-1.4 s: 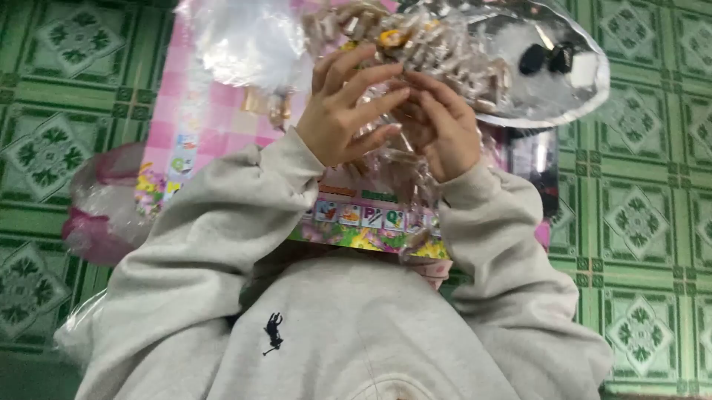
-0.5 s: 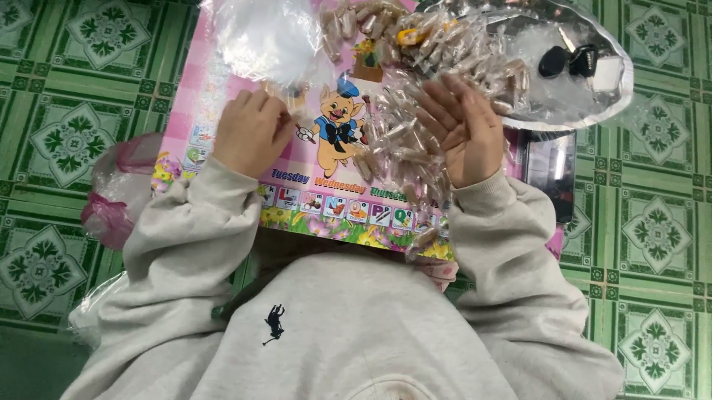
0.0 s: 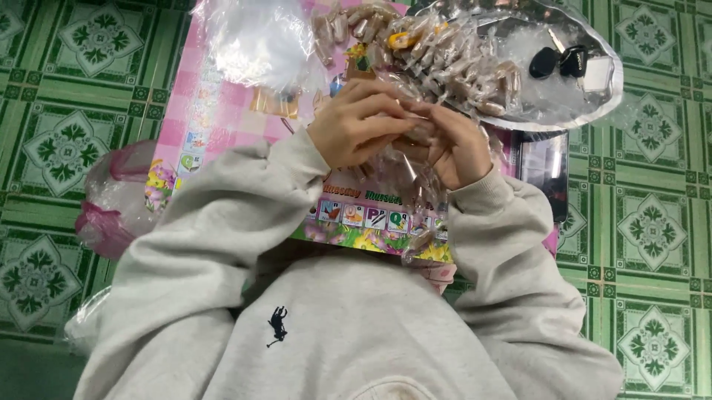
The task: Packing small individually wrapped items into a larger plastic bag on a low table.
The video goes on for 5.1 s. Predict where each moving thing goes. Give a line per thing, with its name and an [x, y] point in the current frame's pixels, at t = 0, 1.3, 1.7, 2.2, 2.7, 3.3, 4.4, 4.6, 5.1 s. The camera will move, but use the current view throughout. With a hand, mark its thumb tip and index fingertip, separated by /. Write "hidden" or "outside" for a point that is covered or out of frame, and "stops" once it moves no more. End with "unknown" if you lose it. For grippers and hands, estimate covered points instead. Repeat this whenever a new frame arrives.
small brown candy stick: [409, 122] [418, 106] [419, 112] [416, 113] stops
left hand: [405, 129]/[413, 125] [404, 121]/[414, 100] [403, 114]/[416, 98] [403, 121]/[418, 109] [399, 117]/[411, 100] [407, 131]/[415, 116] [409, 121]/[409, 116] [409, 121]/[410, 116] [406, 127]/[420, 119]
right hand: [442, 111]/[413, 105] [462, 107]/[433, 76] [423, 126]/[436, 86] [432, 119]/[436, 95] [432, 119]/[437, 103] stops

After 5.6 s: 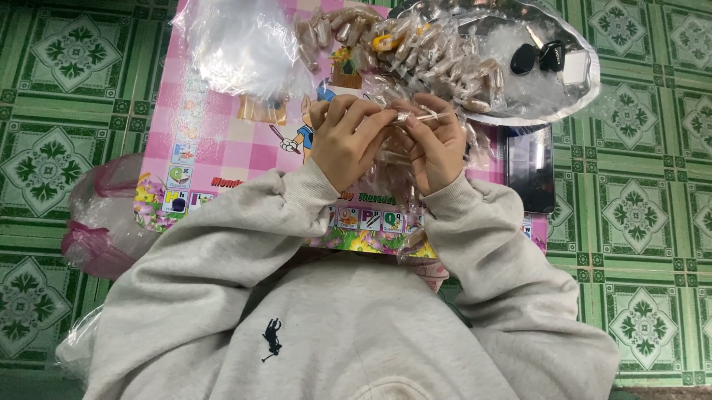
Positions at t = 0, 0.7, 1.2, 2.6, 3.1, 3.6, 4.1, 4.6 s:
small brown candy stick: [403, 117] [405, 114] [401, 113] [395, 111] [391, 109] [391, 107] stops
clear plastic wrapper sheet: [407, 117] [408, 114] [403, 113] [398, 111] [395, 109] [394, 107] stops
left hand: [390, 123]/[396, 113] [389, 120]/[402, 106] [388, 121]/[398, 105] [376, 109]/[392, 100] [381, 108]/[385, 108] [382, 105]/[383, 108] [379, 104]/[383, 103] [382, 106]/[383, 99]
right hand: [414, 119]/[422, 98] [408, 128]/[420, 100] [402, 129]/[415, 91] [399, 134]/[413, 91] [401, 133]/[411, 93] [401, 133]/[411, 93] [403, 133]/[410, 94] [401, 131]/[407, 88]

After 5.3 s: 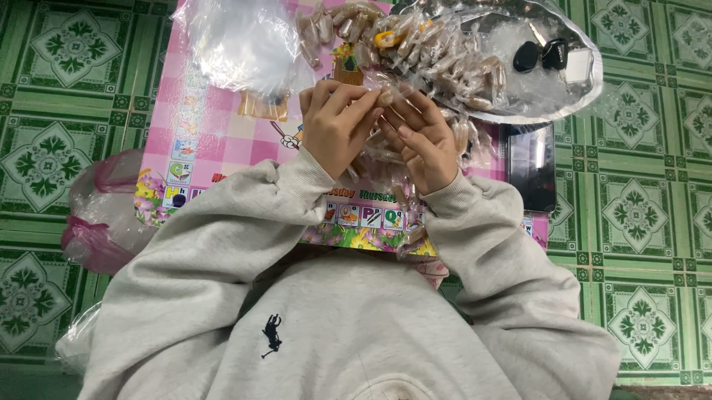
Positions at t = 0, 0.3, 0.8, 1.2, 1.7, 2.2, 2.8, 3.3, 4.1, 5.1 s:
small brown candy stick: [386, 99] [385, 97] [381, 97] [379, 98] [378, 102] [386, 113] [388, 119] [394, 118] [393, 117] [377, 124]
clear plastic wrapper sheet: [389, 97] [391, 92] [388, 93] [384, 95] [383, 100] [391, 111] [388, 119] [394, 118] [393, 117] [377, 124]
left hand: [382, 102]/[382, 89] [379, 103]/[381, 86] [374, 103]/[380, 87] [370, 102]/[378, 92] [368, 104]/[379, 95] [370, 113]/[383, 113] [379, 126]/[399, 100] [376, 115]/[393, 108] [378, 113]/[394, 100] [365, 119]/[368, 120]
right hand: [403, 131]/[407, 89] [403, 133]/[409, 92] [402, 131]/[405, 93] [401, 132]/[403, 96] [401, 132]/[404, 99] [403, 135]/[405, 101] [409, 125]/[403, 114] [419, 115]/[411, 112] [421, 120]/[411, 110] [391, 138]/[384, 117]

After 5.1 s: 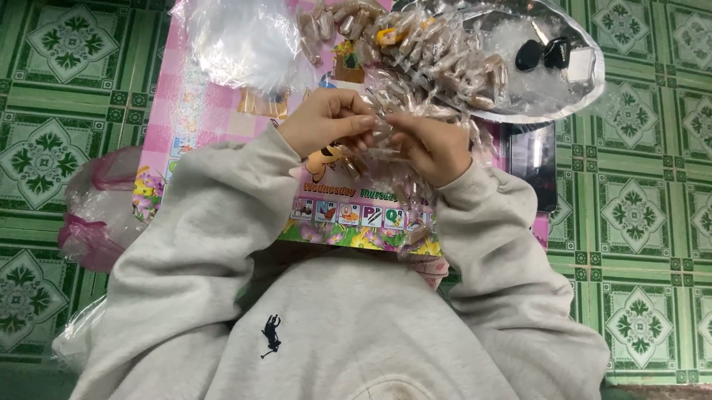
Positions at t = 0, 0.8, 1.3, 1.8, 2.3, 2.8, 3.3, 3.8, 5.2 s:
small brown candy stick: [382, 124] [401, 129] [392, 122] [385, 137] [397, 129] [378, 118] [391, 124] stops
clear plastic wrapper sheet: [382, 124] [401, 129] [392, 122] [385, 137] [397, 129] [378, 118] [391, 124] stops
left hand: [370, 119]/[372, 120] [381, 135]/[400, 115] [382, 121]/[391, 110] [370, 133]/[369, 147] [384, 132]/[392, 119] [371, 115]/[373, 132] [379, 129]/[391, 112] [379, 120]/[388, 111] [377, 123]/[396, 110]
right hand: [395, 138]/[389, 118] [421, 121]/[416, 147] [411, 129]/[392, 116] [395, 142]/[390, 126] [415, 123]/[404, 139] [392, 142]/[383, 114] [400, 129]/[398, 118] stops

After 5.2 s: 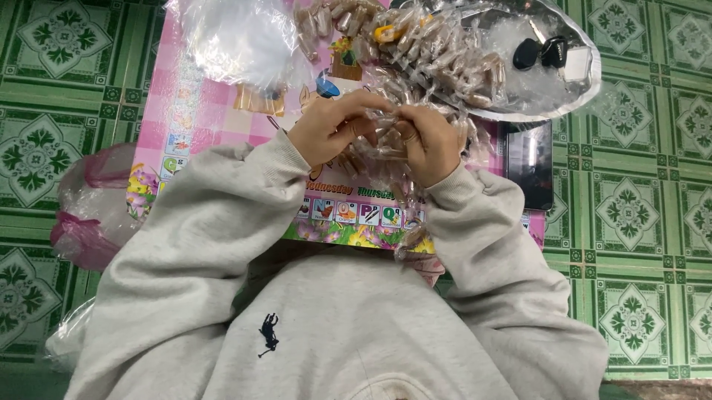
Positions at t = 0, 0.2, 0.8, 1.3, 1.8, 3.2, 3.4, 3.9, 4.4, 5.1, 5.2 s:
left hand: [373, 119]/[392, 105] [374, 120]/[391, 104] [368, 105]/[364, 124] [367, 106]/[363, 131] [364, 109]/[359, 135] [371, 124]/[393, 115] [375, 129]/[394, 120] [373, 119]/[373, 119] [371, 113]/[370, 122] [368, 113]/[389, 102] [370, 115]/[392, 104]
right hand: [397, 121]/[393, 113] [398, 121]/[392, 116] [377, 142]/[384, 117] [379, 142]/[382, 124] [378, 146]/[377, 130] [393, 130]/[388, 118] [394, 128]/[389, 120] [382, 140]/[386, 117] [384, 136]/[385, 117] [388, 135]/[391, 118] [388, 134]/[391, 119]

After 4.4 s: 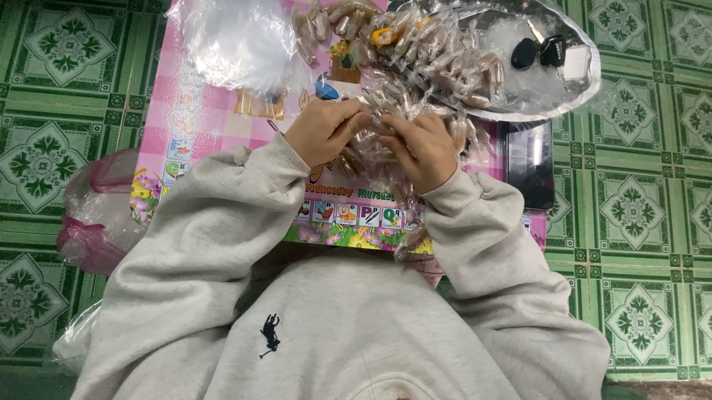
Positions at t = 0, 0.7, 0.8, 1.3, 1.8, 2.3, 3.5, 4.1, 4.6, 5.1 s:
clear plastic wrapper sheet: hidden hidden hidden hidden hidden hidden [247, 50] [322, 61] [405, 155] [407, 130]
left hand: [369, 114]/[369, 123] [366, 114]/[387, 103] [368, 116]/[389, 104] [366, 120]/[386, 112] [375, 131]/[384, 110] [372, 121]/[373, 127] [304, 87]/[279, 57] [362, 101]/[354, 50] [404, 178]/[423, 144] [353, 74]/[369, 56]
right hand: [382, 137]/[383, 117] [387, 135]/[389, 118] [386, 134]/[389, 120] [388, 131]/[386, 123] [389, 128]/[387, 112] [381, 141]/[393, 112] [390, 129]/[397, 115] [394, 129]/[395, 117] [401, 193]/[403, 109] [419, 115]/[419, 90]

